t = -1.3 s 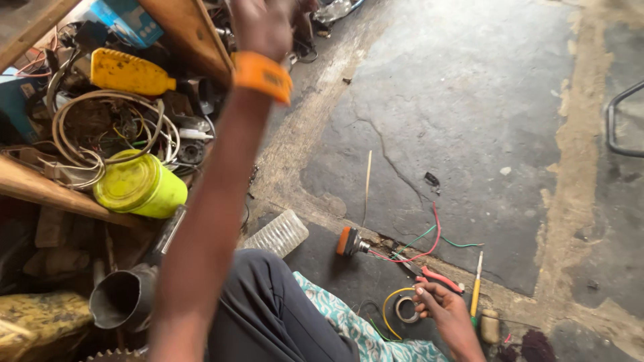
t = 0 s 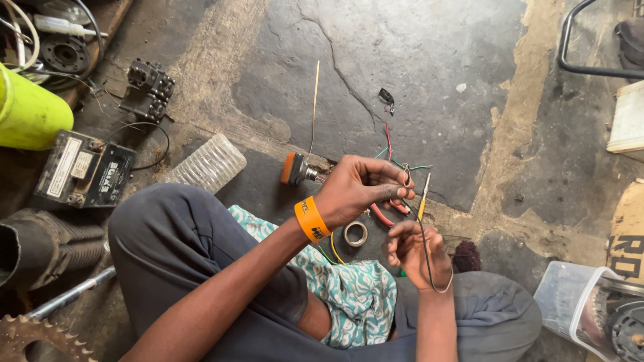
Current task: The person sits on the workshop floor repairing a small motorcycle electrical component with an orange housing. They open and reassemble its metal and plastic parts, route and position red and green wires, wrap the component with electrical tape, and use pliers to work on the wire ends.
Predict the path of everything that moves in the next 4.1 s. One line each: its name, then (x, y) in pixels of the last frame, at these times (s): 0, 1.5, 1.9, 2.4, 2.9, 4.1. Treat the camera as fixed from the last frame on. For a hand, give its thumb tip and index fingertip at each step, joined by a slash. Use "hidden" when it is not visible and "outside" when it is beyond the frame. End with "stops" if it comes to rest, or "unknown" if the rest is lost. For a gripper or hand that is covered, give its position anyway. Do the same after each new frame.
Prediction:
thin black wire: (423, 233) (398, 211) (391, 204) (357, 172) (294, 205) (371, 173)
left hand: (401, 189)/(408, 183) (398, 190)/(387, 187) (390, 181)/(389, 178) (373, 162)/(380, 158) (375, 181)/(371, 178) (371, 168)/(363, 165)
right hand: (442, 237)/(395, 234) (396, 260)/(407, 252) (394, 246)/(399, 248) (429, 213)/(422, 209) (383, 226)/(396, 202) (379, 237)/(367, 208)

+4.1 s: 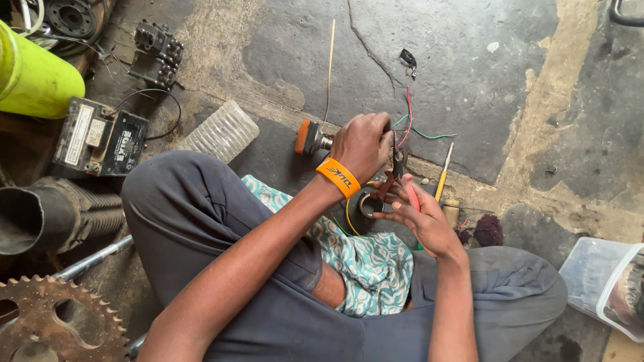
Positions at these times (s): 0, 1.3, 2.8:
red-handled pliers: (399, 179) (442, 170) (399, 185)
left hand: (390, 133)/(382, 130) (381, 159)/(381, 158) (397, 153)/(391, 149)
right hand: (396, 205)/(385, 176) (449, 177)/(439, 164) (388, 211)/(372, 189)

